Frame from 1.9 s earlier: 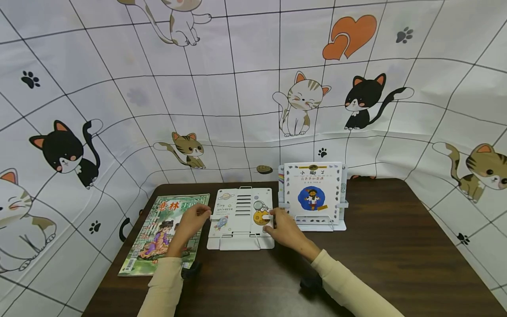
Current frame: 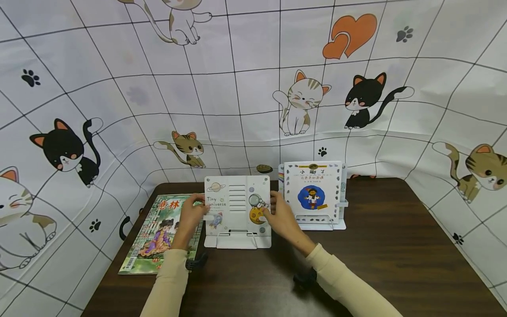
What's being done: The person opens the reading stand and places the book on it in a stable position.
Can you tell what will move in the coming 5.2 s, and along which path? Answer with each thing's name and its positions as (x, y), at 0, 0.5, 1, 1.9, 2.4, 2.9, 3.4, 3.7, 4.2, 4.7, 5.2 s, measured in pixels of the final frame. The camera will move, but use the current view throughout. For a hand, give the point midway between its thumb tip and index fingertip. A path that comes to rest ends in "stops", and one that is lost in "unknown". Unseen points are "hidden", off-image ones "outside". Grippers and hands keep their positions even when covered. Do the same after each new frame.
white folding reading stand with space cartoons: (238, 210) (236, 212) (233, 213) (227, 213) (227, 211) (227, 207) (228, 210) (227, 209) (229, 209) (232, 203) (234, 194)
left hand: (206, 202) (206, 194) (208, 186) (220, 170) (218, 175) (223, 204) (224, 207) (224, 208) (225, 209) (223, 202) (219, 193)
right hand: (263, 200) (263, 206) (252, 221) (223, 221) (222, 221) (221, 220) (230, 177) (230, 164) (226, 161) (235, 154) (242, 152)

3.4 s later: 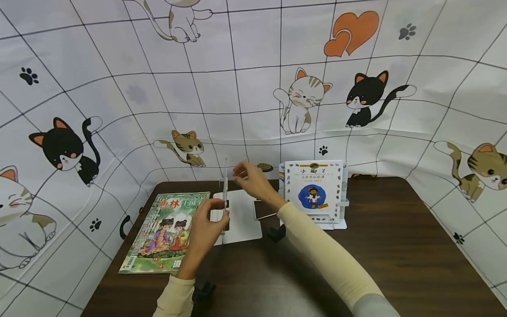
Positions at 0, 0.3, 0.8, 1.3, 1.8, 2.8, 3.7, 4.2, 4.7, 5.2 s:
white folding reading stand with space cartoons: (228, 210) (228, 208) (230, 208) (233, 202) (234, 193) (226, 195) (232, 195) (239, 193) (242, 195) (244, 195)
left hand: (224, 206) (224, 207) (225, 208) (223, 201) (220, 192) (196, 192) (198, 184) (206, 180) (210, 178) (211, 180)
right hand: (231, 176) (231, 163) (227, 160) (235, 153) (243, 151) (241, 155) (252, 162) (262, 170) (263, 175) (237, 257)

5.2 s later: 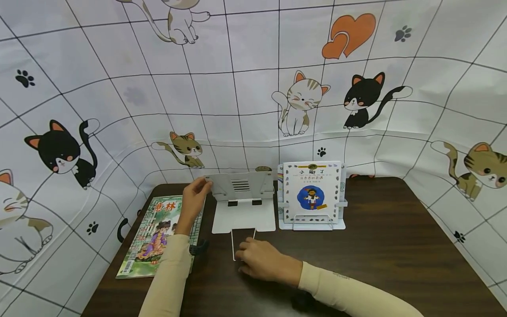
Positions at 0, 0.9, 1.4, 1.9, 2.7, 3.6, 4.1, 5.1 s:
white folding reading stand with space cartoons: (242, 196) (242, 196) (243, 196) (242, 197) (242, 199) (242, 199) (241, 200) (238, 207)
left hand: (210, 182) (209, 182) (209, 183) (209, 184) (209, 189) (208, 189) (207, 190) (206, 208)
right hand: (237, 258) (243, 256) (240, 221) (248, 214) (249, 214) (253, 202) (260, 184) (258, 176)

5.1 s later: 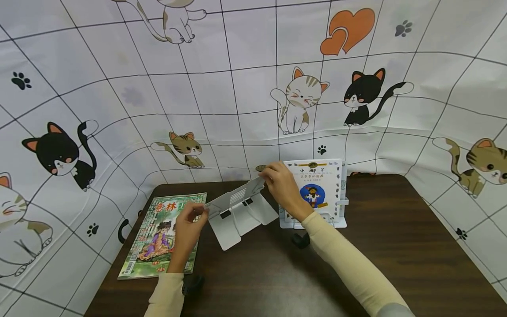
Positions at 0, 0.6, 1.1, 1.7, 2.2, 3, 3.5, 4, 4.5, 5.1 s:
white folding reading stand with space cartoons: (238, 207) (240, 215) (247, 212) (247, 215) (247, 215) (246, 216) (240, 217) (234, 215) (234, 206) (237, 198)
left hand: (206, 208) (226, 225) (251, 227) (232, 195) (234, 175) (241, 176) (230, 178) (217, 179) (207, 183) (208, 185)
right hand: (258, 175) (251, 169) (246, 165) (253, 167) (259, 196) (252, 220) (249, 220) (249, 213) (258, 191) (262, 177)

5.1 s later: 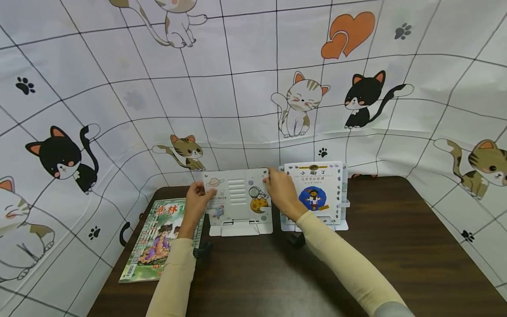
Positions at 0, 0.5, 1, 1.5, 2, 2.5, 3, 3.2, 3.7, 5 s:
green illustrated magazine: (166, 238) (166, 238) (166, 238) (166, 238) (166, 238) (170, 237) (173, 239) (172, 239) (168, 235) (196, 204)
left hand: (209, 187) (210, 186) (209, 186) (188, 201) (163, 216) (147, 228) (144, 227) (145, 227) (138, 223) (160, 201)
right hand: (263, 179) (264, 177) (264, 177) (237, 207) (207, 234) (200, 238) (201, 240) (201, 241) (202, 233) (232, 199)

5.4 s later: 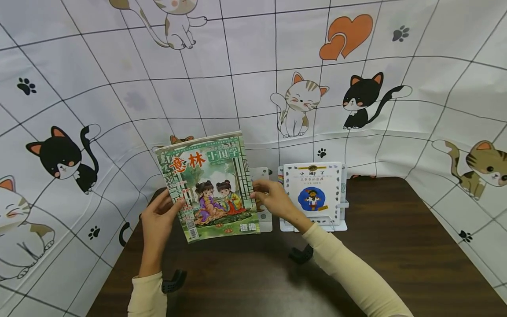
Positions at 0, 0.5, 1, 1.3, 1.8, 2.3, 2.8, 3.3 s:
green illustrated magazine: (211, 188) (224, 175) (227, 166) (231, 168) (231, 174) (233, 181) (235, 185) (235, 186)
left hand: (176, 192) (187, 178) (193, 169) (196, 169) (200, 174) (202, 181) (203, 184) (202, 190)
right hand: (249, 189) (261, 176) (264, 170) (265, 172) (264, 177) (264, 189) (264, 188) (266, 184)

